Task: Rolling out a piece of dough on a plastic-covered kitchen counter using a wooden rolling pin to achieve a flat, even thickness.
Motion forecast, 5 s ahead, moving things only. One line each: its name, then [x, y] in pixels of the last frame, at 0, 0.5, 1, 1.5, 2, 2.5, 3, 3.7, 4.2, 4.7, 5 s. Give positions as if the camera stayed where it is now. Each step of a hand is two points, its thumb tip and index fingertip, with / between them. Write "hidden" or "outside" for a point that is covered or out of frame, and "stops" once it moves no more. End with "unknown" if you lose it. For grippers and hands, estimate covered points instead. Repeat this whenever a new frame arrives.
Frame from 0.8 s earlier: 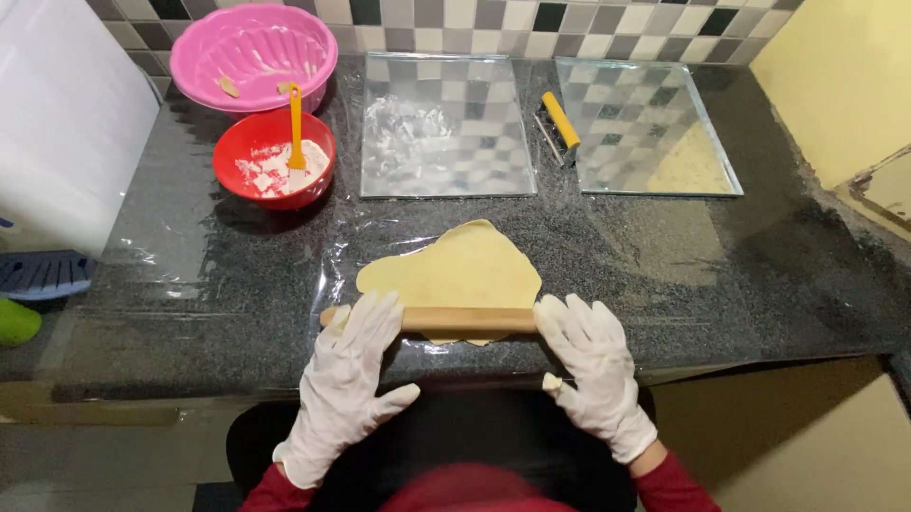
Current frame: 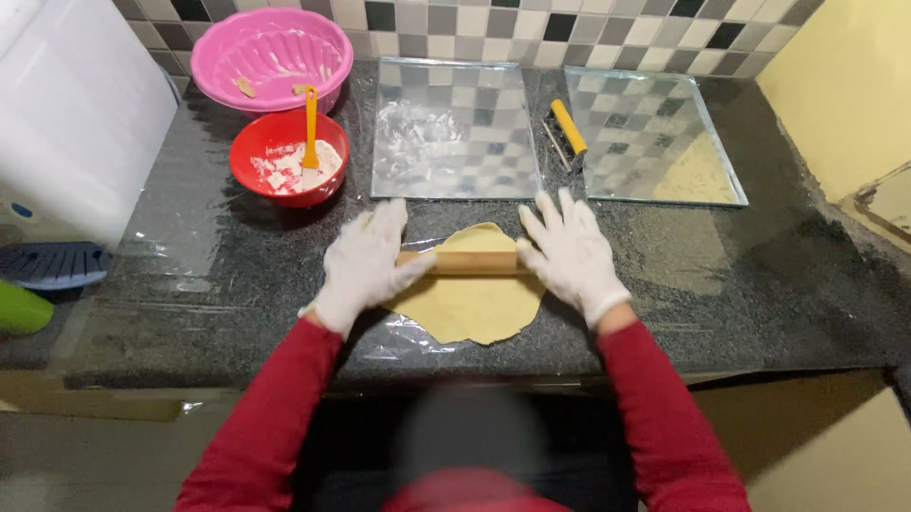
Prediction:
wooden rolling pin: [458, 263] [461, 224] [455, 239] [461, 297] [453, 327] [456, 277] [454, 246] [455, 291] [454, 325] [454, 283] [461, 248]
left hand: [436, 266]/[400, 211] [425, 170]/[403, 181] [431, 211]/[419, 196] [437, 348]/[398, 266] [428, 390]/[399, 320] [437, 311]/[404, 237] [435, 236]/[413, 192] [437, 344]/[394, 257] [447, 412]/[390, 313] [449, 329]/[402, 234] [450, 243]/[427, 172]
right hand: [514, 246]/[523, 210] [508, 166]/[535, 123] [525, 185]/[556, 156] [528, 326]/[555, 262] [531, 389]/[560, 318] [524, 285]/[553, 224] [510, 201]/[525, 159] [525, 308]/[556, 249] [525, 401]/[557, 324] [529, 286]/[538, 240] [521, 216]/[530, 182]

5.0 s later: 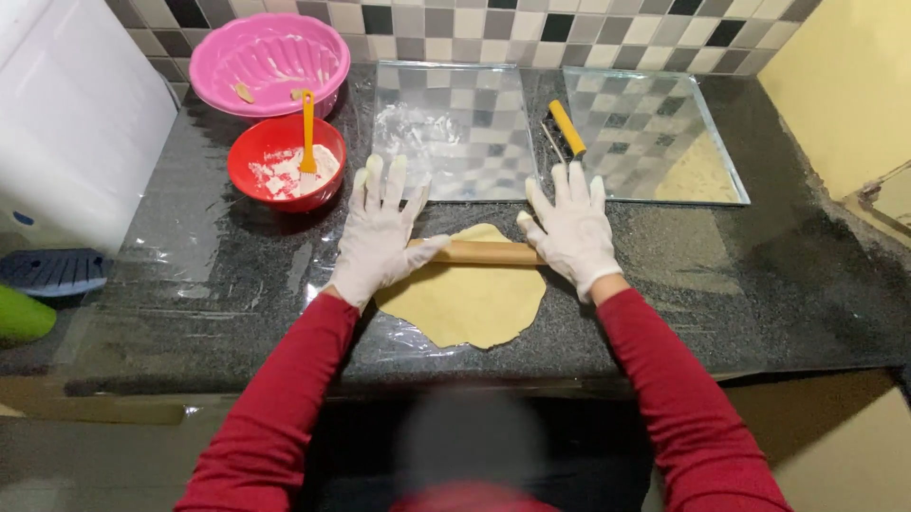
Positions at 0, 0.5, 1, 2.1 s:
wooden rolling pin: [460, 252] [458, 225] [462, 255] [481, 299]
left hand: [449, 246]/[426, 175] [444, 186]/[416, 139] [444, 255]/[413, 197] [424, 356]/[394, 283]
right hand: [521, 219]/[529, 185] [515, 170]/[538, 122] [516, 238]/[538, 192] [560, 321]/[563, 290]

